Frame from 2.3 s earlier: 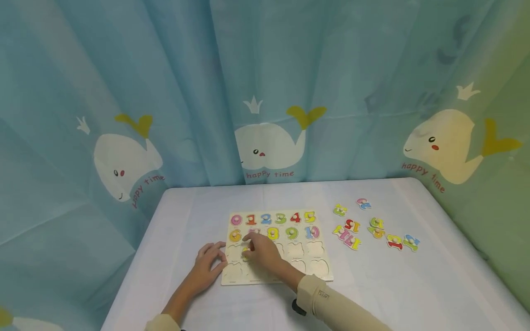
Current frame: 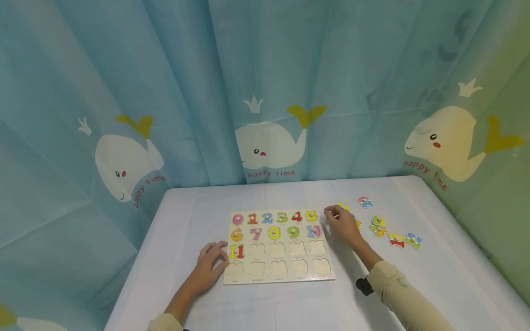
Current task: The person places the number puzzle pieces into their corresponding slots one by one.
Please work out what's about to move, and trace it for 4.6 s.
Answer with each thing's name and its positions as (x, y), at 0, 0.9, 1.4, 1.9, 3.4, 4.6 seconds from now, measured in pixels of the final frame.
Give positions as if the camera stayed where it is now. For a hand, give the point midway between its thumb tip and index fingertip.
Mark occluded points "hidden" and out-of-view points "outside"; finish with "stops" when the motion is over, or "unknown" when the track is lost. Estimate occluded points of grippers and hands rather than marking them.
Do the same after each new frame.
green and blue number 12 piece: (412, 240) (412, 240) (412, 240) (413, 240) (315, 228) (258, 248)
right hand: (326, 213) (389, 217) (410, 223) (419, 235) (317, 225) (257, 250)

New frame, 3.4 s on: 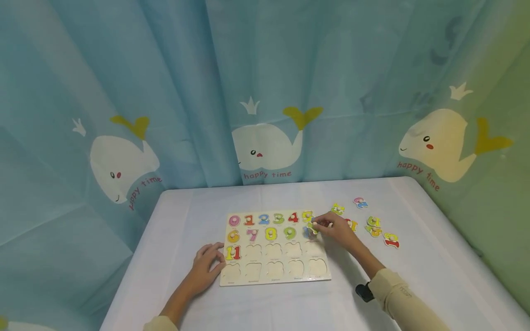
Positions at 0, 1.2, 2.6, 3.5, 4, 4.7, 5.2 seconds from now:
green and blue number 12 piece: (311, 229) (255, 249) stops
right hand: (314, 225) (253, 251) (274, 236) (333, 215) (348, 220) (353, 224) (351, 226)

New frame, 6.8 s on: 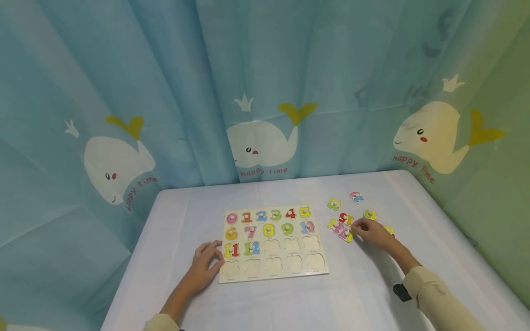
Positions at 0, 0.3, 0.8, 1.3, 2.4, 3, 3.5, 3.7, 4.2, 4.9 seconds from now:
yellow and green number 13 piece: (334, 203) (334, 203) (334, 203) (334, 203) (333, 204) (325, 203) (293, 231) (282, 246) (272, 247) (271, 247)
right hand: (353, 230) (353, 230) (354, 229) (355, 229) (337, 207) (330, 205) (296, 232) (285, 244) (272, 248) (272, 248)

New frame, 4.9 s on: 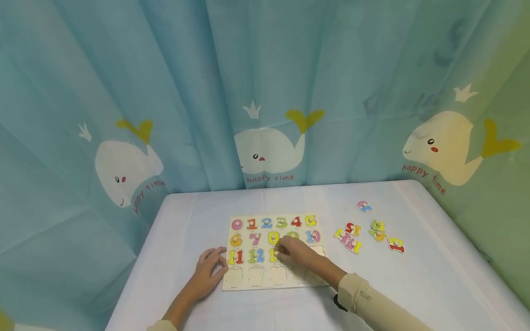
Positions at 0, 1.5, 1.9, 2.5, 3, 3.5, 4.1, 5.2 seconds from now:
pink and yellow number 14 piece: (342, 236) (342, 236) (342, 236) (342, 236) (342, 236) (342, 236) (342, 236) (321, 242)
right hand: (277, 256) (350, 238) (369, 240) (376, 245) (388, 240) (387, 236) (362, 232) (320, 245)

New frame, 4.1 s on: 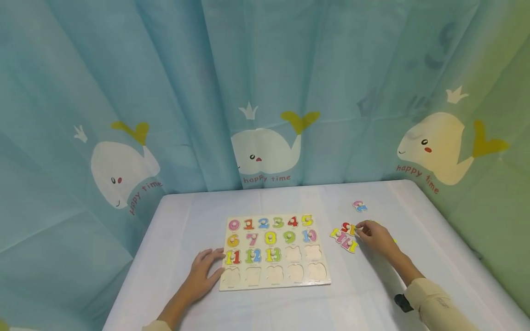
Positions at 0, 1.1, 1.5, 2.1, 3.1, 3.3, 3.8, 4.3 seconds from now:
pink and yellow number 14 piece: (339, 235) (317, 242) (301, 252) (294, 251) stops
right hand: (357, 231) (316, 244) (301, 254) (295, 254) (313, 238) (340, 225) (349, 228) (339, 233)

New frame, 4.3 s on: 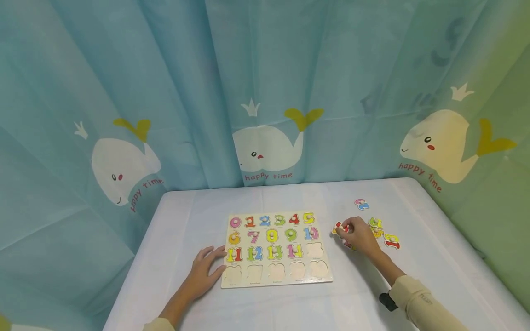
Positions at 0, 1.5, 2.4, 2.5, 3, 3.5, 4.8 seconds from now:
yellow and red number 15 piece: (340, 229) (314, 250) stops
green and orange number 16 piece: (377, 233) (377, 233) (377, 233) (377, 233) (377, 233) (377, 233) (363, 233)
yellow and green number 19 piece: (375, 222) (375, 222) (375, 222) (375, 222) (375, 222) (375, 222) (356, 226)
right hand: (341, 231) (317, 250) (355, 241) (353, 242) (359, 241) (383, 225) (363, 232)

